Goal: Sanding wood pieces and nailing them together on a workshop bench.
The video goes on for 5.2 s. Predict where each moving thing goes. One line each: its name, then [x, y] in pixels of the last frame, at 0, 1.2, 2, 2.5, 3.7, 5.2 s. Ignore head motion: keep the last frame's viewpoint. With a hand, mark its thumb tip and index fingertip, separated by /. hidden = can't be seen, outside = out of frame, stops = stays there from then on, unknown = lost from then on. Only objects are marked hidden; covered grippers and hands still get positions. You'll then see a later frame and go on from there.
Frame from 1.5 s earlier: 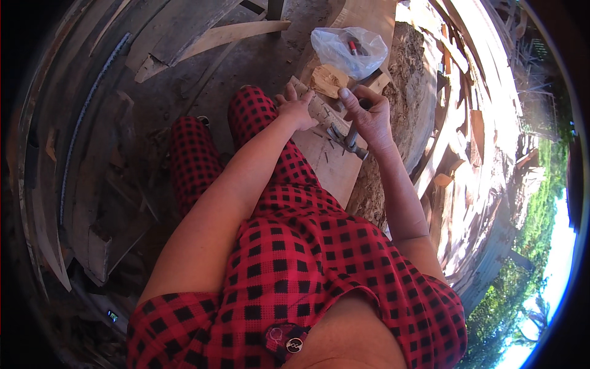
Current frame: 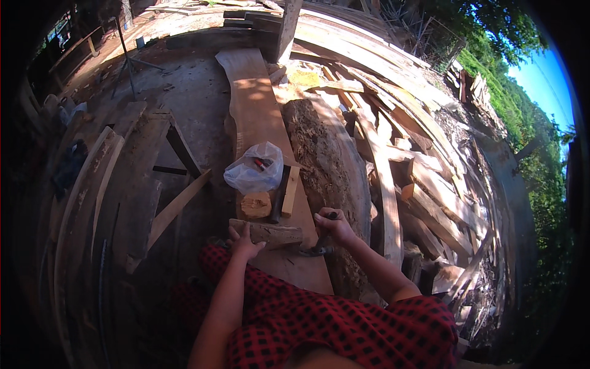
metal claw hammer: [321, 241] [281, 239] [261, 240] [305, 225] [281, 235] [293, 221]
right hand: [314, 216]/[318, 225] [254, 216]/[265, 226] [218, 220]/[229, 220] [330, 183]/[331, 195] [253, 208]/[267, 219] [308, 178]/[312, 188]

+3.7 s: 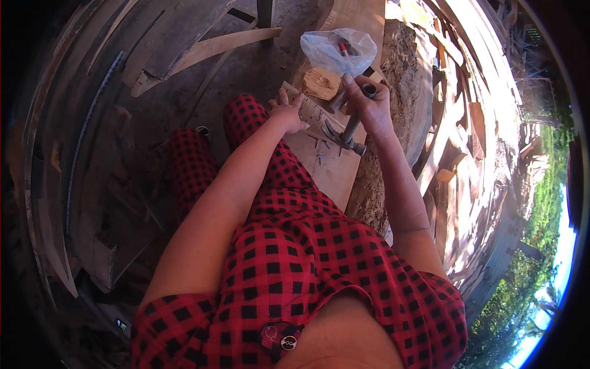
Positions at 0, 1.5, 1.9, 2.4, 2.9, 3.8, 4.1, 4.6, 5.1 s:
metal claw hammer: [352, 125] [364, 120] [353, 139] [338, 147] [349, 110] [373, 125] [368, 142] [340, 149] [336, 117]
right hand: [343, 78]/[347, 100] [408, 92]/[403, 104] [368, 102]/[368, 117] [325, 115]/[330, 129] [335, 69]/[339, 85] [423, 107]/[413, 115] [405, 112]/[399, 124] [329, 120]/[335, 132] [318, 79]/[325, 96]

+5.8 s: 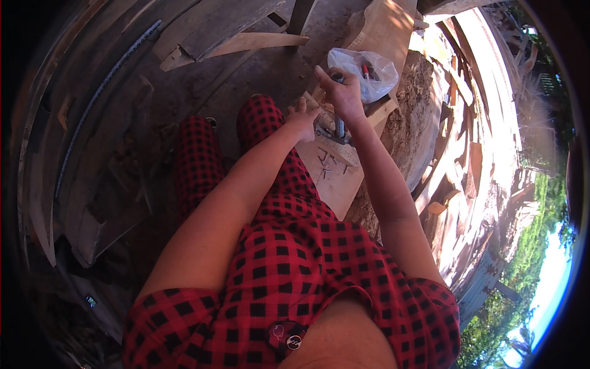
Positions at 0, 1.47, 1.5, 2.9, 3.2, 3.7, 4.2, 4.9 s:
metal claw hammer: [339, 121] [361, 169] [358, 168] [340, 131] [329, 127] [336, 130] [369, 168] [358, 156]
left hand: [307, 137]/[320, 109] [310, 145]/[315, 112] [311, 143]/[316, 110] [306, 110]/[297, 112] [307, 111]/[297, 111] stops
right hand: [319, 71]/[324, 87] [387, 138]/[384, 152] [377, 138]/[375, 152] [317, 89]/[325, 105] [306, 84]/[315, 100] [328, 96]/[333, 108] [393, 143]/[388, 155] [360, 120]/[359, 135]

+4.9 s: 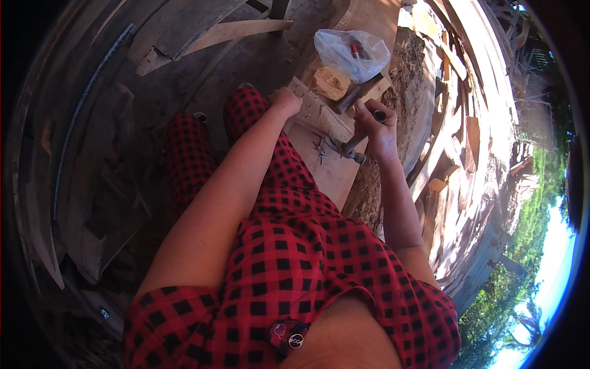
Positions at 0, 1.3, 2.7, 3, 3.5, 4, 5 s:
metal claw hammer: [355, 140] [379, 133] [359, 159] [376, 173] [385, 188] [390, 176] [325, 109]
left hand: [299, 100]/[286, 97] [301, 100]/[286, 98] [313, 117]/[311, 100] [326, 162]/[328, 155] [326, 159]/[328, 157] [314, 118]/[318, 113] [300, 107]/[293, 99]
right hand: [354, 103]/[354, 118] [426, 121]/[419, 126] [359, 130]/[360, 143] [402, 141]/[394, 153] [423, 153]/[413, 165] [416, 142]/[406, 154] [303, 65]/[310, 83]

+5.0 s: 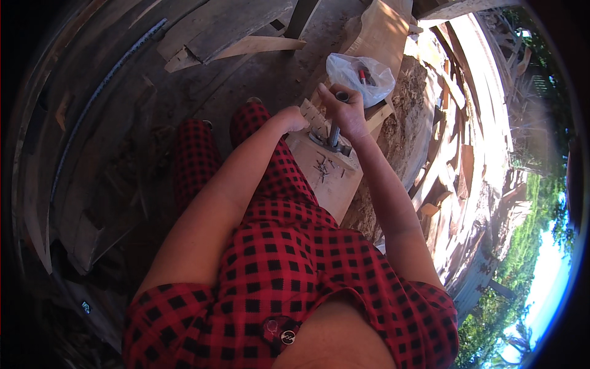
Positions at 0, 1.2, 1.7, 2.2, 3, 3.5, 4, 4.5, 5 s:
metal claw hammer: [335, 129] [371, 177] [358, 169] [349, 130] [374, 140] [361, 173] [359, 170] [354, 119] [336, 105]
weathered wood block with nails: [324, 132] [325, 136] [324, 135] [325, 135] [326, 136] [325, 135] [325, 136] [325, 137] [310, 134]
left hand: [307, 126]/[300, 117] [305, 127]/[292, 107] [305, 128]/[293, 105] [305, 129]/[293, 106] [306, 130]/[294, 106] [305, 127]/[291, 104] [306, 127]/[293, 103] [304, 128]/[291, 105] [298, 127]/[286, 106]
right hand: [319, 87]/[323, 103] [392, 149]/[387, 161] [360, 138]/[357, 152] [342, 87]/[343, 104] [427, 131]/[415, 136] [379, 146]/[376, 159] [365, 139]/[363, 152] [352, 77]/[352, 92] [327, 69]/[329, 80]

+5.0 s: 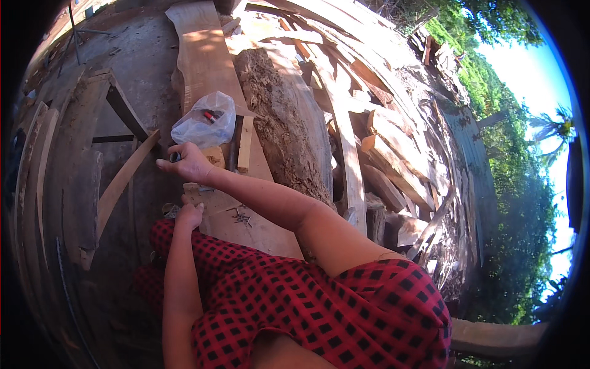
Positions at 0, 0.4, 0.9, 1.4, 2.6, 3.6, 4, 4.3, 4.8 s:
metal claw hammer: [192, 176] [249, 170] [240, 209] [248, 202] [191, 173] [240, 196] stops
right hand: [160, 162]/[172, 164] [252, 132]/[257, 145] [214, 195]/[227, 202] [216, 180]/[226, 189] [152, 150]/[163, 157] [222, 176]/[234, 185] [216, 173]/[227, 183] [214, 172]/[225, 182] [206, 183]/[224, 188]

